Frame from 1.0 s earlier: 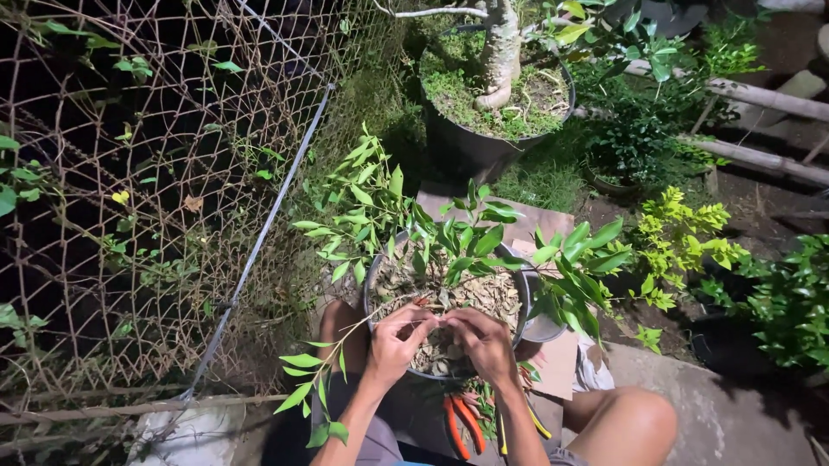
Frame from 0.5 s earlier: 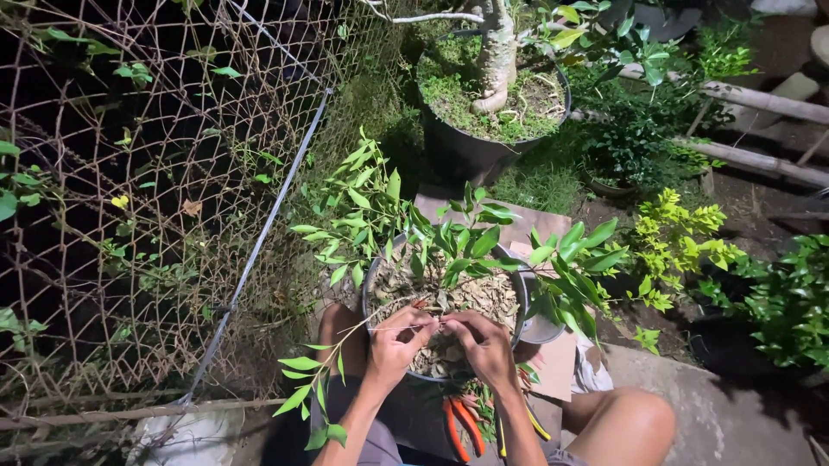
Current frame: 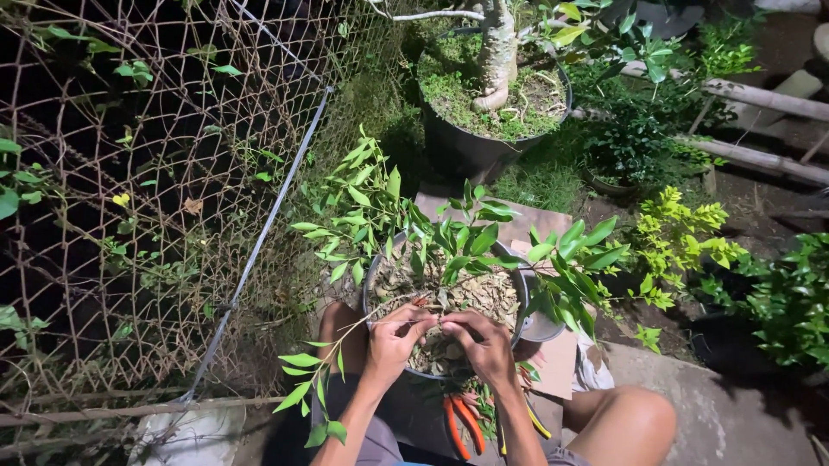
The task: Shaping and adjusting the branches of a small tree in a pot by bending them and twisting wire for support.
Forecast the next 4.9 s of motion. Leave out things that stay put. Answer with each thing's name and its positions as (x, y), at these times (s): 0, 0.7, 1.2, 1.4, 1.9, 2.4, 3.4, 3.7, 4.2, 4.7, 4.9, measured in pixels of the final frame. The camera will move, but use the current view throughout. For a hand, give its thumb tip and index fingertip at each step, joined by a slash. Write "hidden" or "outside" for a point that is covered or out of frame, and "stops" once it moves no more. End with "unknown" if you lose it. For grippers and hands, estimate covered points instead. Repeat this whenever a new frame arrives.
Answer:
left hand: (431, 325)/(434, 322) (432, 327)/(434, 323) (431, 327)/(436, 327) (423, 321)/(427, 315) (414, 317)/(419, 306) (416, 316)/(420, 309) (435, 319)/(438, 311) (435, 318)/(434, 311) (437, 319)/(436, 314) (441, 321)/(440, 313) (447, 319)/(445, 309)

